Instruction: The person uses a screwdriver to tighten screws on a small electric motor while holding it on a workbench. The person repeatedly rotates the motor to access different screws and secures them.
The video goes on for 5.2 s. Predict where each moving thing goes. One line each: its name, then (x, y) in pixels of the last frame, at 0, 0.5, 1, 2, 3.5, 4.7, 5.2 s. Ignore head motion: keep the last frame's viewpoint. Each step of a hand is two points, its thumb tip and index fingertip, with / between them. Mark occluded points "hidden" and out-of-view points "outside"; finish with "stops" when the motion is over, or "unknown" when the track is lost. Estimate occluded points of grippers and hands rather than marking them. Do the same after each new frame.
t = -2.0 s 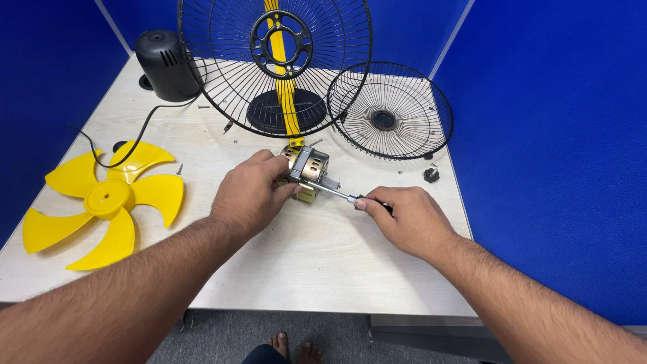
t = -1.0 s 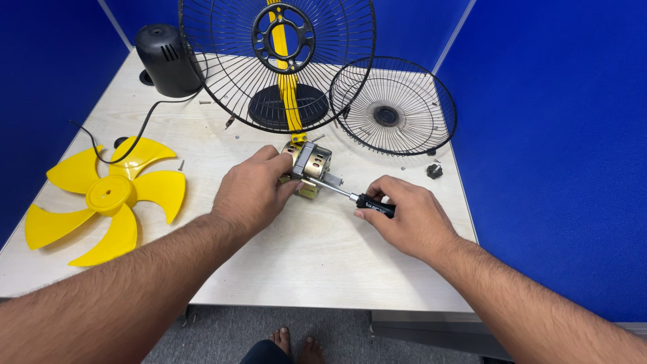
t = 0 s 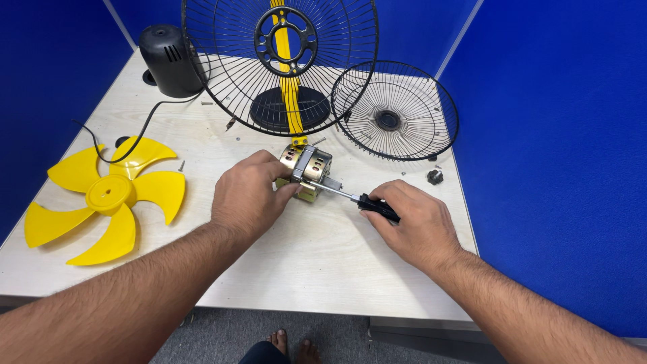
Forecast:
right hand: (367, 213)/(376, 200) (364, 214)/(368, 207) (365, 213)/(373, 199) (362, 217)/(370, 204) (355, 208)/(352, 203) (354, 203)/(361, 198) (356, 202)/(359, 203)

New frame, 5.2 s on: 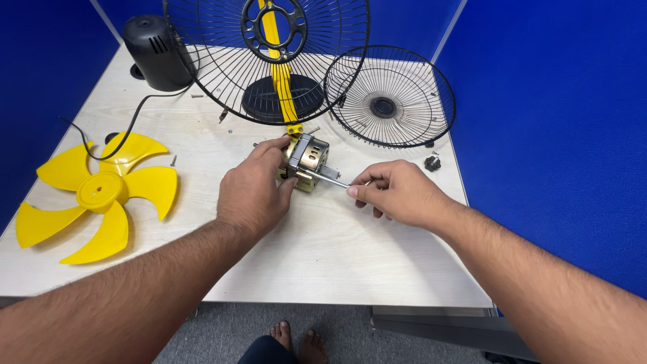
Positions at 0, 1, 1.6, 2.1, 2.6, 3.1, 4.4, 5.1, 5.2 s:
small brass-coloured electric motor: (305, 162) (304, 159) (294, 166) (286, 173) (281, 174) (289, 172) (344, 173) (335, 168) (331, 170)
black-handled screwdriver: (353, 188) (367, 187) (345, 165) (323, 178) (319, 182) (330, 183) (384, 196) (377, 190) (372, 191)
long silver screw: hidden hidden hidden hidden hidden hidden (306, 160) (301, 163) (294, 166)
left hand: (292, 186)/(280, 171) (293, 187)/(281, 166) (277, 184)/(258, 160) (259, 201)/(263, 199) (223, 210)/(229, 196) (234, 203)/(232, 205) (301, 171)/(308, 159) (298, 164)/(294, 166) (290, 166)/(285, 167)
right hand: (352, 193)/(354, 194) (356, 195)/(362, 195) (326, 174)/(333, 162) (294, 195)/(317, 158) (294, 193)/(314, 161) (303, 189)/(325, 162) (359, 195)/(373, 179) (351, 190)/(365, 171) (347, 192)/(362, 171)

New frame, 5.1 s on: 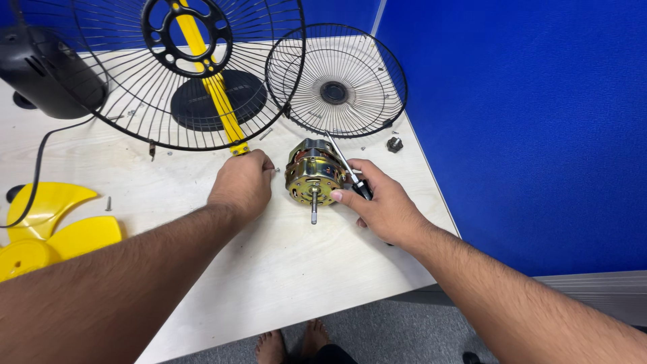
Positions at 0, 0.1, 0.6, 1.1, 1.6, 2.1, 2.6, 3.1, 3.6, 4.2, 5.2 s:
small brass-coloured electric motor: (314, 173) (311, 175) (293, 194) (285, 200) (248, 236) (208, 230) (209, 230) (209, 230) (209, 230) (209, 230) (203, 231)
black-handled screwdriver: (360, 186) (356, 188) (334, 216) (345, 216) (300, 244) (266, 236) (317, 216) hidden hidden hidden (294, 237)
long silver screw: (275, 170) (268, 175) (238, 180) (254, 186) (220, 199) (174, 188) (200, 201) (209, 203) (222, 196) (215, 196) hidden
left hand: (272, 173)/(268, 175) (264, 176)/(259, 178) (234, 184)/(235, 186) (250, 189)/(257, 191) (214, 204)/(219, 207) (167, 196)/(173, 195) (193, 208)/(194, 209) (196, 214)/(197, 213) (183, 209)/(177, 201) (178, 205)/(183, 198) (177, 204)/(181, 201)
right hand: (334, 193)/(344, 168) (331, 195)/(340, 169) (307, 231)/(332, 206) (314, 216)/(325, 192) (263, 265)/(290, 210) (241, 240)/(264, 202) (315, 223)/(319, 201) (224, 215)/(222, 199) (227, 190)/(233, 191) (219, 189)/(230, 191) (203, 218)/(215, 202)

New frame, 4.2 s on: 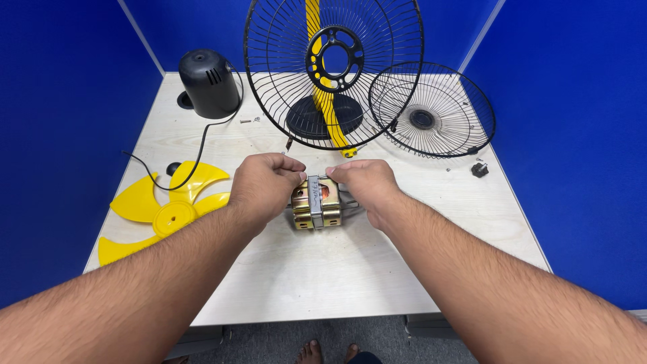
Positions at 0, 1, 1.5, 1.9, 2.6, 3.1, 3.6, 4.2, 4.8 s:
left hand: (300, 175)/(302, 173) (299, 175)/(299, 175) (293, 177)/(294, 176) (286, 176)/(293, 177) (296, 190)/(298, 179) (289, 181)/(293, 181) (300, 174)/(296, 173) (321, 163)/(317, 165) (289, 172)/(286, 171)
right hand: (328, 171)/(333, 176) (315, 191)/(322, 182) (318, 188)/(316, 182) (319, 188)/(318, 181) (319, 192)/(320, 184) (317, 192)/(322, 182) (324, 187)/(324, 172) (325, 171)/(323, 163) (321, 202)/(331, 179)

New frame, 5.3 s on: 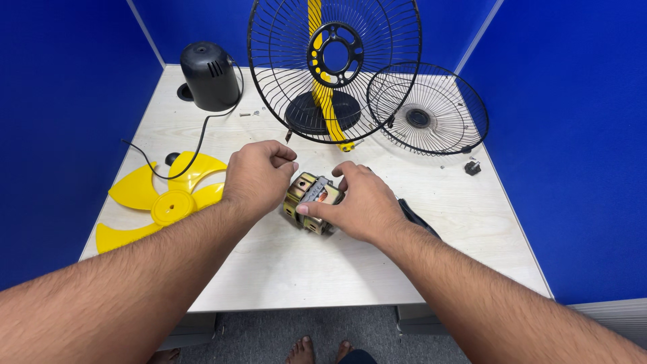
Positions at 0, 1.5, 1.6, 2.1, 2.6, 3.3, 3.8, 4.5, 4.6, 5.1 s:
small brass-coloured electric motor: (313, 202) (304, 199) (303, 200) (307, 200) (304, 194) (300, 198) (296, 198) (296, 199) stops
left hand: (293, 166)/(291, 162) (311, 177)/(309, 162) (312, 179)/(309, 162) (318, 185)/(312, 167) (305, 203)/(305, 169) (304, 204)/(311, 170) (303, 200)/(308, 177) (301, 195)/(308, 182) (300, 194)/(307, 182) (297, 199)/(305, 181)
right hand: (305, 212)/(342, 179) (317, 172)/(316, 185) (319, 174)/(318, 184) (322, 179)/(321, 187) (322, 186)/(323, 189) (326, 192)/(319, 188) (323, 190)/(315, 184) (324, 179)/(314, 181) (322, 182)/(316, 183) (380, 182)/(372, 174)

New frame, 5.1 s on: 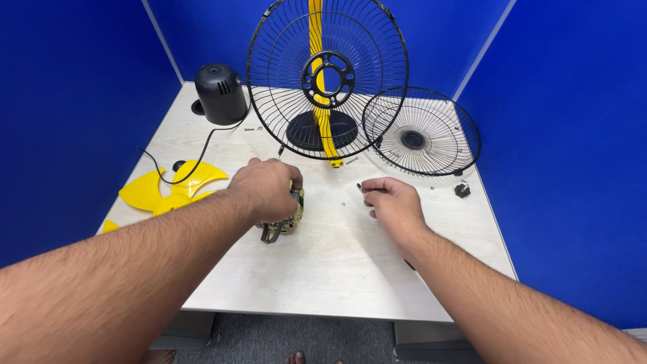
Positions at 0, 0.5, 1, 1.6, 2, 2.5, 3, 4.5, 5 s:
small brass-coloured electric motor: (282, 212) (281, 212) (280, 212) (283, 211) (278, 210) (277, 209) (276, 208) (270, 198) (273, 198)
black-handled screwdriver: (389, 230) (400, 222) (381, 221) (354, 229) (344, 224) (340, 220) (335, 212) (315, 208) (315, 206)
left hand: (285, 208)/(295, 192) (297, 201)/(283, 186) (287, 226)/(279, 188) (302, 211)/(274, 181) (298, 204)/(268, 181) (298, 204)/(268, 180) (296, 202)/(266, 179) (286, 191)/(262, 167) (287, 190)/(261, 169)
right hand: (367, 196)/(361, 188) (390, 237)/(405, 222) (373, 227)/(371, 216) (344, 240)/(348, 218) (337, 229)/(336, 225) (333, 234)/(346, 227) (332, 217)/(346, 226) (315, 217)/(332, 212) (322, 212)/(335, 228)

